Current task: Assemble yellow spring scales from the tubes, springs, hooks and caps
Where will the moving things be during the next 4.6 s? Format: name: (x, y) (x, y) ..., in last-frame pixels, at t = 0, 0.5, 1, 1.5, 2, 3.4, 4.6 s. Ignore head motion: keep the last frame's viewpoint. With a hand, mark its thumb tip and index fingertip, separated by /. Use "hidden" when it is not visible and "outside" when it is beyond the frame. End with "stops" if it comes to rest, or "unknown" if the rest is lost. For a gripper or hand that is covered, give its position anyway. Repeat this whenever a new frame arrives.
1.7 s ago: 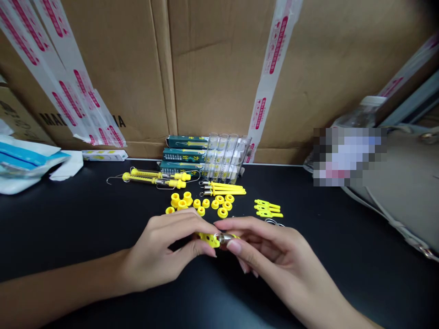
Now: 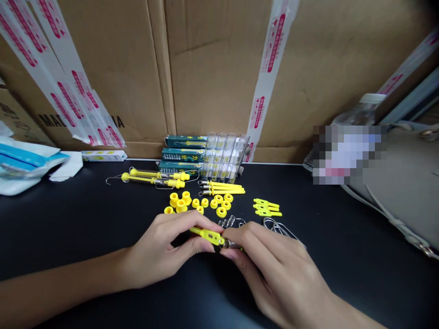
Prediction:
flat yellow plastic connector: (208, 236) (206, 243) (201, 249) (207, 248) (203, 248) (278, 195) (278, 195)
yellow rod with metal spring: (233, 245) (231, 253) (232, 260) (230, 256) (259, 225) (286, 183) (224, 192)
left hand: (215, 243)/(219, 236) (207, 240)/(206, 254) (202, 248)/(199, 262) (210, 248)/(210, 258) (202, 237)/(203, 258) (217, 263)/(210, 268) (210, 251)/(205, 280)
right hand: (232, 247)/(223, 248) (228, 257)/(218, 257) (228, 261)/(224, 266) (221, 256)/(218, 257) (240, 227)/(239, 225) (272, 184)/(267, 178) (240, 187)/(232, 185)

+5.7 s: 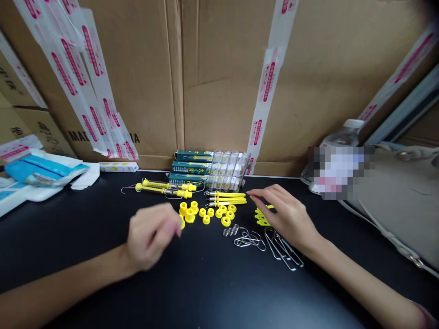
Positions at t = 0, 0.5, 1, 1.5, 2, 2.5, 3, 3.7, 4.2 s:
clear and yellow spring scale: (162, 190) (162, 190) (162, 191) (155, 189) (201, 255) (199, 261) (194, 247) (190, 248) (191, 247)
small yellow screw cap: (189, 195) (189, 195) (189, 195) (187, 184) (250, 259) (243, 253) (238, 247) (236, 253) (235, 251)
U-shaped metal wire handle: (174, 196) (174, 196) (174, 196) (163, 189) (222, 270) (218, 269) (212, 254) stops
left hand: (173, 216)/(177, 236) (173, 197)/(171, 187) (173, 197)/(168, 190) (161, 189)/(161, 183) (221, 274)/(214, 246) (220, 268)/(213, 259) (204, 250)/(209, 241) (200, 251)/(207, 248) (203, 250)/(209, 248)
right hand: (256, 199)/(248, 196) (252, 207)/(245, 204) (250, 208)/(244, 209) (255, 210)/(248, 207) (248, 253)/(253, 276) (251, 257)/(246, 276) (245, 253)/(241, 258) (237, 257)/(243, 263) (233, 249)/(243, 265)

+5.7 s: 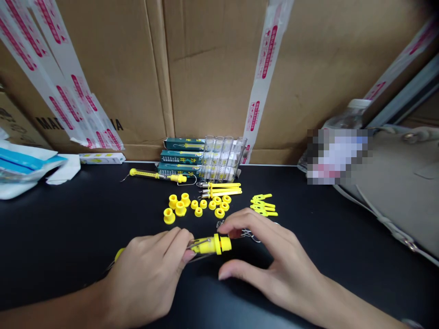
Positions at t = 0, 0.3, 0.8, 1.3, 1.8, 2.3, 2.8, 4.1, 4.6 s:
small yellow screw cap: (226, 244) (226, 244) (227, 242) (225, 242) (225, 248) (228, 244) (233, 225) (218, 215) (219, 213)
left hand: (188, 248)/(193, 254) (186, 249)/(190, 258) (184, 250)/(191, 257) (184, 249)/(192, 257) (185, 250)/(193, 262) (183, 248)/(193, 254) (185, 247)/(189, 259) (189, 248)/(191, 260) (188, 250)/(191, 263)
right hand: (219, 272)/(222, 237) (226, 249)/(224, 248) (221, 250)/(219, 233) (229, 250)/(223, 250) (228, 253)/(227, 259) (218, 264)/(219, 241) (230, 228)/(230, 225) (212, 224)/(210, 215) (212, 233)/(215, 208)

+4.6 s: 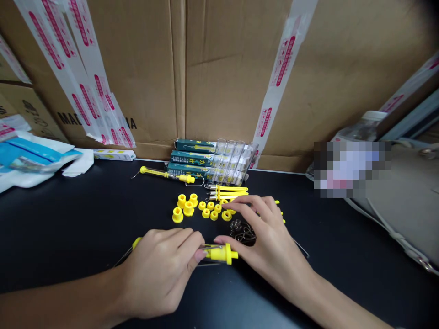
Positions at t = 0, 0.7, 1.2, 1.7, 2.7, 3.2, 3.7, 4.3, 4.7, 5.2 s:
clear and yellow spring scale: (182, 249) (183, 250) (183, 249) (183, 249) (183, 248) (192, 236) (190, 242) (186, 244) (186, 250) (185, 251)
U-shaped metal wire handle: (209, 256) (209, 256) (209, 255) (210, 255) (209, 251) (214, 248) (212, 236) (226, 242) (232, 252) (237, 258)
left hand: (198, 249)/(199, 262) (198, 251)/(199, 262) (198, 249)/(199, 262) (197, 249)/(200, 262) (199, 250)/(200, 261) (203, 240)/(213, 231) (207, 247)/(207, 234) (207, 245)/(195, 252) (210, 252)/(202, 245) (209, 252)/(202, 236)
right hand: (220, 235)/(224, 210) (234, 238)/(228, 238) (239, 236)/(226, 230) (246, 239)/(221, 219) (221, 260)/(220, 250) (228, 246)/(230, 229) (216, 250)/(221, 264) (223, 244)/(222, 260) (238, 255)/(232, 272) (246, 267)/(237, 268)

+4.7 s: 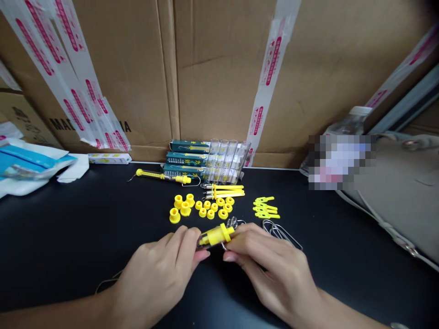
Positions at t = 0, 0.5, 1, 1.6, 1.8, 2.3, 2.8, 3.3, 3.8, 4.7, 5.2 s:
clear and yellow spring scale: (182, 249) (180, 250) (182, 241) (181, 248) (180, 245) (178, 248) (175, 252) (165, 249) (159, 274) (153, 288) (160, 281)
U-shaped metal wire handle: (226, 249) (230, 253) (228, 274) (223, 297) (226, 292) (232, 269) (236, 273) (231, 265) (228, 279) (227, 285) (227, 279)
left hand: (205, 249)/(198, 243) (204, 250)/(197, 235) (189, 246)/(206, 235) (217, 301)/(201, 259) (219, 278)/(205, 250) (222, 283)/(210, 247) (224, 281)/(204, 256) (213, 263)/(198, 254) (204, 274)/(202, 262) (206, 267)/(197, 267) (201, 264)/(199, 260)
right hand: (232, 251)/(226, 267) (239, 262)/(231, 263) (230, 249)/(214, 253) (214, 258)/(229, 281) (219, 248)/(226, 273) (223, 254)/(229, 273) (215, 289)/(249, 285) (207, 269)/(235, 282) (205, 285)/(241, 300) (207, 277)/(251, 306) (212, 288)/(243, 319)

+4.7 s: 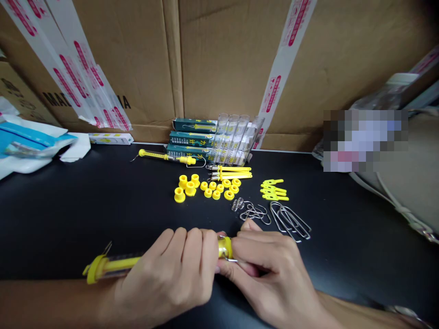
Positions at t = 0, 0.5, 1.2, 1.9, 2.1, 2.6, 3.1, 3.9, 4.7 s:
clear and yellow spring scale: (159, 260) (166, 255) (165, 245) (170, 241) (170, 241) (169, 240) (168, 239) (173, 241) (201, 220)
U-shaped metal wire handle: (235, 260) (235, 255) (269, 187) (296, 197) (301, 210) (292, 219) (286, 222) (281, 222) hidden
left hand: (213, 244)/(204, 243) (208, 240)/(205, 237) (218, 242)/(204, 233) (210, 242)/(215, 230) (209, 245)/(214, 232) (207, 240)/(214, 233) (210, 235)/(215, 232) (226, 247)/(215, 226) (207, 222)/(209, 203)
right hand: (214, 252)/(259, 280) (219, 263)/(250, 291) (267, 193)/(267, 199) (297, 193)/(284, 195) (296, 198)/(279, 195) (279, 211)/(264, 201) (308, 258)/(288, 209) (288, 240)/(288, 209) (243, 227)/(234, 215)

